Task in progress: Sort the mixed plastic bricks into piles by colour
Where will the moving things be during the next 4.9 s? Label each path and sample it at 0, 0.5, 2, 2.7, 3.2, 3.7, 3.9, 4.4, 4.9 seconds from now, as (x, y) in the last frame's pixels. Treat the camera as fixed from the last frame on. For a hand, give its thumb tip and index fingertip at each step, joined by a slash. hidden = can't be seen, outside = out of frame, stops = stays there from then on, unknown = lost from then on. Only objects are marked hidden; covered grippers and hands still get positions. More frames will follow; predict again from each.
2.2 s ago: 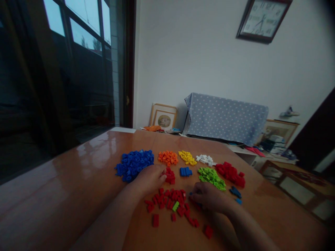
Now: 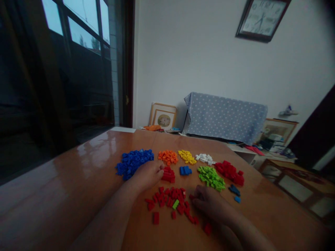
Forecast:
long red brick: (193, 199) (181, 179) (174, 181) stops
red brick with white lettering: hidden hidden (184, 190) (170, 171) (166, 170) (165, 173) stops
right hand: (198, 202)/(198, 202) (185, 180)/(187, 184) (189, 195)/(185, 193) (177, 174)/(175, 174) (173, 167)/(172, 169) (179, 172)/(176, 171) (182, 172)/(178, 171) (186, 197)/(186, 196) (183, 182)/(184, 184)

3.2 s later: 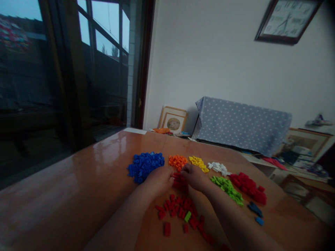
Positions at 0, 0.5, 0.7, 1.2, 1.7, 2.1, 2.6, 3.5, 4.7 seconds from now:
right hand: (186, 174)/(184, 176) (192, 180)/(188, 179) (194, 181)/(190, 179) (199, 208)/(199, 207) (196, 192)/(197, 193) (186, 180)/(184, 180) (198, 194)/(196, 196) (201, 207)/(193, 203) (184, 176)/(179, 175)

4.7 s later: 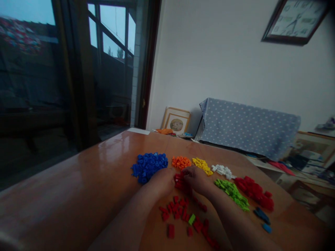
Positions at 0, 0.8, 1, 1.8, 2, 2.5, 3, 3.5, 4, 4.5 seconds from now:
wide red brick: outside outside outside outside outside outside outside outside (217, 239) (204, 224)
right hand: (188, 177)/(183, 176) (199, 201)/(196, 200) (197, 190)/(195, 191) (205, 208)/(202, 207) (207, 210)/(204, 210) (191, 183)/(187, 181) (189, 182)/(186, 179) (194, 185)/(194, 188) outside/(225, 242) (208, 237)/(205, 225)

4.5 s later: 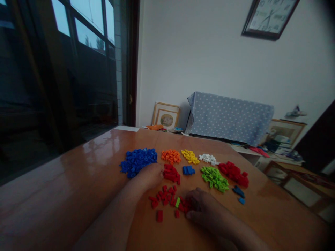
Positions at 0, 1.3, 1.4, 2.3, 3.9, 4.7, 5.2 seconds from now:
lime green brick: (178, 202) (203, 168) hidden hidden hidden hidden hidden
left hand: (162, 174)/(162, 179) (164, 172)/(162, 177) (164, 172)/(162, 177) (162, 182)/(164, 183) unknown
right hand: (192, 216)/(190, 207) (207, 172)/(204, 167) (212, 172)/(209, 167) (203, 187)/(201, 188) (189, 192)/(184, 196) (186, 194)/(175, 194) (186, 189)/(179, 191)

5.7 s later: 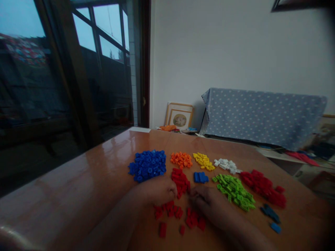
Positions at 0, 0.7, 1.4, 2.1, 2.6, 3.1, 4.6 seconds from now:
wide red brick: (202, 223) (202, 223) (196, 215) hidden hidden hidden hidden
left hand: (172, 197)/(177, 203) (171, 194)/(177, 199) (169, 185)/(168, 188) (169, 185)/(169, 186) (166, 190)/(169, 192) (167, 188)/(168, 189) (168, 196)/(169, 195)
right hand: (197, 199)/(193, 202) (206, 201)/(205, 204) (199, 225)/(195, 217) (183, 194)/(180, 183) (191, 191)/(188, 188) (193, 188)/(190, 189) (186, 189)/(185, 192)

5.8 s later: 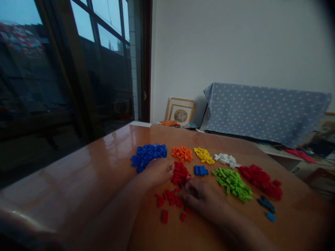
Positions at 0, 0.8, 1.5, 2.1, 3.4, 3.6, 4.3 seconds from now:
right hand: (188, 198)/(188, 197) (181, 207)/(182, 203) (186, 192)/(184, 188) (184, 173)/(182, 166) (180, 167)/(182, 163) (182, 165)/(183, 163) (181, 197)/(175, 199)

